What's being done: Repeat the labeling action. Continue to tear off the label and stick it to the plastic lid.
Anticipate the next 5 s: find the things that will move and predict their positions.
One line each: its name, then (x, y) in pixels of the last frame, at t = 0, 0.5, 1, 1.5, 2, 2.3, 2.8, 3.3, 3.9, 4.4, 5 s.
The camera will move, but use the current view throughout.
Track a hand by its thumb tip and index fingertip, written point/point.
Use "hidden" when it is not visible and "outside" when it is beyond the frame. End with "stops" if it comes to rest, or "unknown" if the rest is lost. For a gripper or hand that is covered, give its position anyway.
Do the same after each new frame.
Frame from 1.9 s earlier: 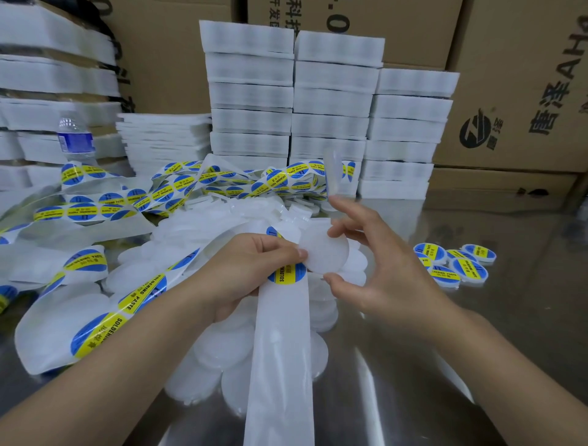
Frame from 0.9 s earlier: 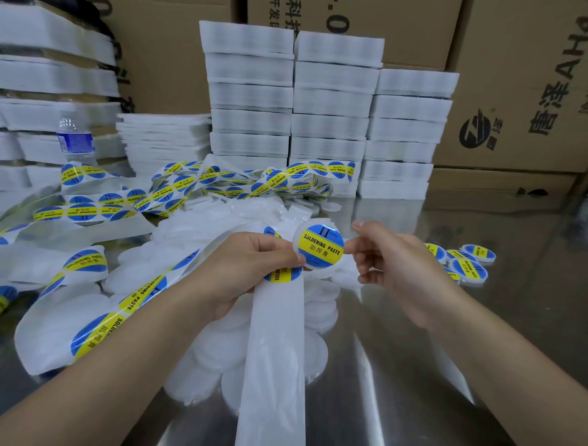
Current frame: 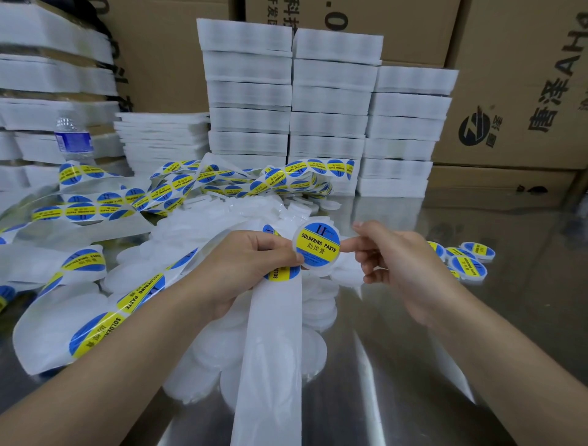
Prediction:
white backing strip with blue and yellow labels: (277, 292) (278, 293) (287, 301) (286, 307) (284, 304) (280, 301) (282, 291) (286, 288) (293, 301) (294, 305) (299, 310)
round white plastic lid: (316, 243) (318, 244) (333, 250) (336, 264) (333, 262) (329, 257) (373, 224) (390, 259) (406, 263) stops
round blue and yellow label: (318, 245) (318, 245) (334, 248) (336, 263) (333, 261) (329, 257) (373, 223) (391, 256) (406, 261) stops
round blue and yellow label: (281, 270) (282, 270) (293, 279) (294, 286) (290, 282) (286, 278) (286, 266) (288, 257) (298, 271) (300, 283) (301, 297)
left hand: (304, 259)/(313, 261) (304, 259)/(314, 264) (324, 269)/(330, 268) (327, 274)/(330, 279) (323, 264)/(326, 269) (312, 261)/(320, 265) (306, 250)/(315, 255) (301, 275)/(316, 223) (311, 284)/(316, 210) (308, 284)/(323, 208) (320, 262)/(313, 198)
right hand: (352, 222)/(337, 249) (368, 216)/(348, 235) (322, 249)/(329, 233) (332, 244)/(340, 253) (335, 231)/(342, 250) (340, 228)/(334, 240) (355, 236)/(377, 211) (379, 251)/(393, 223) (309, 266)/(304, 251) (316, 266)/(310, 267) (315, 280)/(314, 279)

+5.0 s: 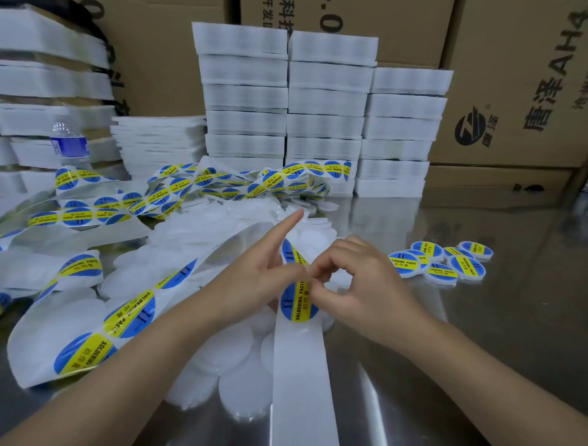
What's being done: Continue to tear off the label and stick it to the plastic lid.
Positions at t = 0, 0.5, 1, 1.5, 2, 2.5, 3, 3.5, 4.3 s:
white backing strip with blue and yellow labels: (298, 313) (277, 271) (280, 279) (266, 286) (250, 289) (256, 289) (259, 291) (260, 292) (275, 305)
round white plastic lid: (403, 264) (403, 264) (373, 270) (376, 268) (394, 269) (414, 269) (410, 268) (437, 270) (437, 270)
round white plastic lid: hidden hidden hidden hidden (348, 276) (348, 276) (345, 277) (347, 277) (335, 232)
round blue and yellow label: (403, 262) (403, 262) (371, 269) (375, 267) (393, 267) (414, 267) (410, 267) (437, 268) (437, 268)
round blue and yellow label: (300, 300) (304, 282) (355, 241) (388, 215) (397, 216) (377, 225) (376, 221) (375, 222) (376, 179)
round blue and yellow label: hidden (265, 244) (274, 255) (264, 260) (255, 266) (262, 263) (265, 266) (267, 266) (278, 280)
white lid with blue and yellow label: (467, 268) (467, 268) (467, 268) (467, 268) (489, 270) (490, 270) (490, 270) (517, 274) (514, 274)
white lid with blue and yellow label: (441, 274) (441, 274) (441, 274) (441, 274) (457, 279) (457, 279) (457, 279) (480, 283) (478, 283)
white lid with blue and yellow label: (418, 259) (418, 259) (418, 259) (418, 259) (451, 256) (451, 256) (451, 256) (460, 258) (457, 258)
left hand: (318, 264)/(310, 201) (239, 225)/(204, 168) (253, 228)/(259, 186) (272, 233)/(277, 223) (266, 245)/(285, 220) (270, 239)/(289, 232) (273, 238)/(292, 234) (274, 240)/(294, 235) (291, 251)/(307, 261)
right hand: (313, 282)/(312, 281) (325, 274)/(327, 275) (359, 244)/(366, 222) (337, 275)/(379, 215) (352, 257)/(388, 216) (343, 267)/(366, 225) (340, 268)/(365, 224) (340, 270)/(364, 223) (328, 249)/(362, 189)

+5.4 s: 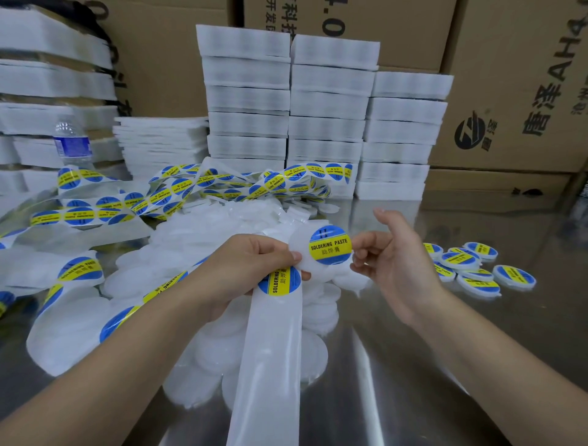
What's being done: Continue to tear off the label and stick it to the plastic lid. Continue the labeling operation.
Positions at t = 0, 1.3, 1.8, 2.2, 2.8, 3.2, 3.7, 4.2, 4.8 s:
white backing strip with blue and yellow labels: (277, 303) (276, 304) (274, 298) (285, 305) (293, 326) (294, 325) (295, 322) (295, 320) (295, 306)
round white plastic lid: (313, 246) (313, 246) (311, 237) (326, 241) (333, 262) (330, 264) (331, 264) (330, 265) (331, 241)
round blue and yellow label: (330, 246) (315, 247) (311, 237) (325, 240) (334, 261) (330, 263) (331, 263) (331, 264) (331, 240)
round blue and yellow label: (279, 280) (279, 279) (277, 273) (289, 280) (298, 305) (298, 302) (299, 299) (298, 296) (296, 280)
left hand: (300, 257)/(303, 268) (302, 256)/(311, 267) (296, 247)/(308, 259) (316, 253)/(322, 265) (329, 286)/(324, 292) (328, 281)/(325, 289) (331, 273)/(324, 289) (321, 264)/(323, 284) (318, 247)/(319, 266)
right hand: (371, 211)/(353, 246) (362, 215)/(332, 240) (380, 210)/(353, 222) (315, 238)/(324, 239) (320, 248)/(336, 263) (335, 236)/(344, 265) (337, 236)/(350, 269) (347, 221)/(348, 271) (320, 262)/(331, 211)

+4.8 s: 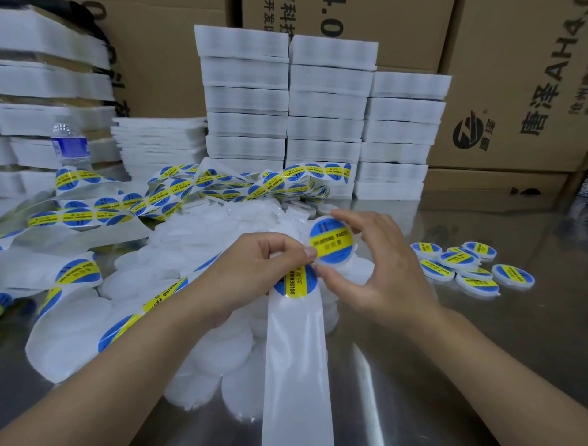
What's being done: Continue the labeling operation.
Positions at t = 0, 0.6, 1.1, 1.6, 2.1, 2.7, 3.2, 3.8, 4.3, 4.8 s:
white backing strip with blue and yellow labels: (295, 306) (283, 287) (304, 271) (370, 234) (348, 257) (281, 314) (303, 286) (276, 289) (261, 301) (291, 304)
round white plastic lid: (331, 241) (374, 257) (414, 272) stops
round blue and yellow label: (331, 240) (374, 256) (414, 271) stops
round blue and yellow label: (296, 280) (282, 261) (297, 242) (363, 200) (329, 238) (283, 314) (302, 270) (290, 299) hidden hidden
left hand: (317, 247)/(318, 266) (295, 244)/(307, 224) (300, 243)/(312, 189) (250, 182)/(284, 215) (126, 162)/(190, 175) (191, 187)/(197, 198) (206, 181)/(236, 199) (179, 195)/(190, 189) (233, 204)/(267, 220) (269, 234)/(297, 245)
right hand: (320, 262)/(330, 211) (388, 252)/(405, 233) (305, 258)/(312, 220) (383, 214)/(381, 182) (370, 270)/(352, 220) (298, 332)/(267, 280) (308, 282)/(296, 245) (326, 305)/(320, 297) (303, 312)/(304, 242) (298, 301)/(311, 243)

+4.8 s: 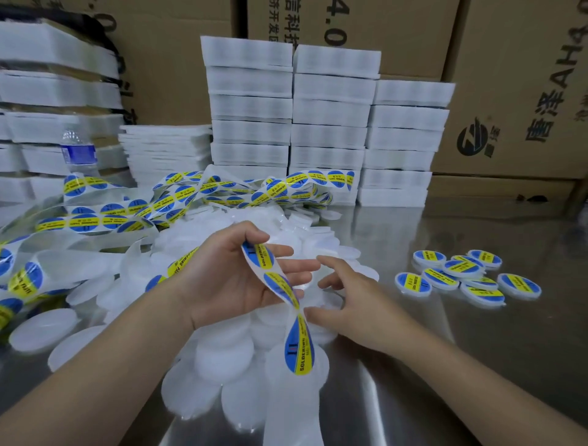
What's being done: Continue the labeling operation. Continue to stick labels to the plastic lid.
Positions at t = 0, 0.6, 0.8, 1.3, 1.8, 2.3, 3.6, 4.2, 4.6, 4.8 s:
white backing strip with blue and yellow labels: (292, 313) (311, 289) (315, 286) (321, 287) (324, 283) (318, 291) (313, 298) (303, 286) (305, 289) (306, 290)
round white plastic lid: (322, 303) (345, 245) (340, 235) (321, 246) (328, 249) (325, 251) (331, 261) (316, 247) (321, 249) (322, 249)
round blue and yellow label: hidden (374, 198) (380, 184) (356, 186) (358, 185) (352, 194) (359, 200) (345, 228) (326, 246) (325, 247)
left hand: (270, 243)/(299, 253) (279, 232)/(287, 250) (294, 247)/(305, 262) (303, 256)/(323, 263) (306, 252)/(298, 230) (308, 266)/(317, 245) (315, 277)/(321, 277) (302, 256)/(294, 259) (307, 259)/(301, 263) (308, 260)/(302, 263)
right hand: (300, 310)/(313, 251) (333, 256)/(366, 203) (332, 250)/(370, 194) (313, 275)/(343, 202) (315, 265)/(349, 198) (328, 250)/(348, 210) (362, 251)/(359, 196) (366, 225)/(354, 231) (353, 234)/(333, 236) (353, 233)/(332, 237)

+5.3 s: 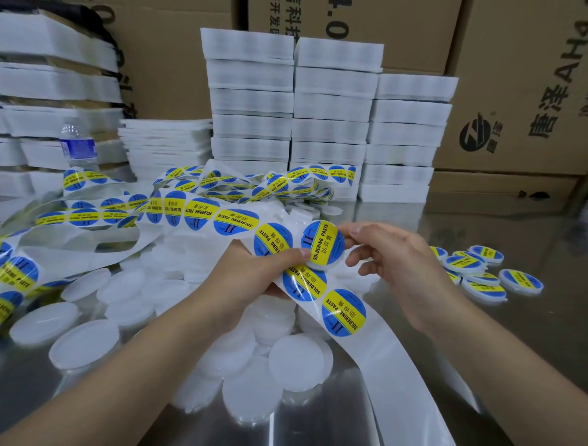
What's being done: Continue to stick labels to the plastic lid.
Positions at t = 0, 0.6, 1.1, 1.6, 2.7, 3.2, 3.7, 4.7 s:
white backing strip with blue and yellow labels: (306, 283) (317, 295) (326, 282) (324, 282) (323, 293) (315, 286) (284, 269) (262, 281)
round white plastic lid: (321, 244) (342, 254) (357, 247) (355, 250) (369, 258) (390, 265) (420, 276) (420, 276)
round blue and yellow label: (322, 243) (342, 252) (357, 246) (355, 249) (369, 256) (390, 263) (420, 274) (420, 274)
left hand: (308, 252)/(304, 256) (330, 269)/(324, 267) (310, 229)/(326, 253) (299, 233)/(313, 260) (316, 259)/(309, 268) (302, 247)/(314, 245) (276, 225)/(276, 234) (213, 187)/(222, 209)
right hand: (349, 230)/(331, 232) (318, 249)/(322, 238) (345, 225)/(349, 243) (362, 214)/(382, 258) (377, 227)/(376, 248) (437, 231)/(447, 248) (321, 286)/(300, 266) (292, 305)/(289, 311)

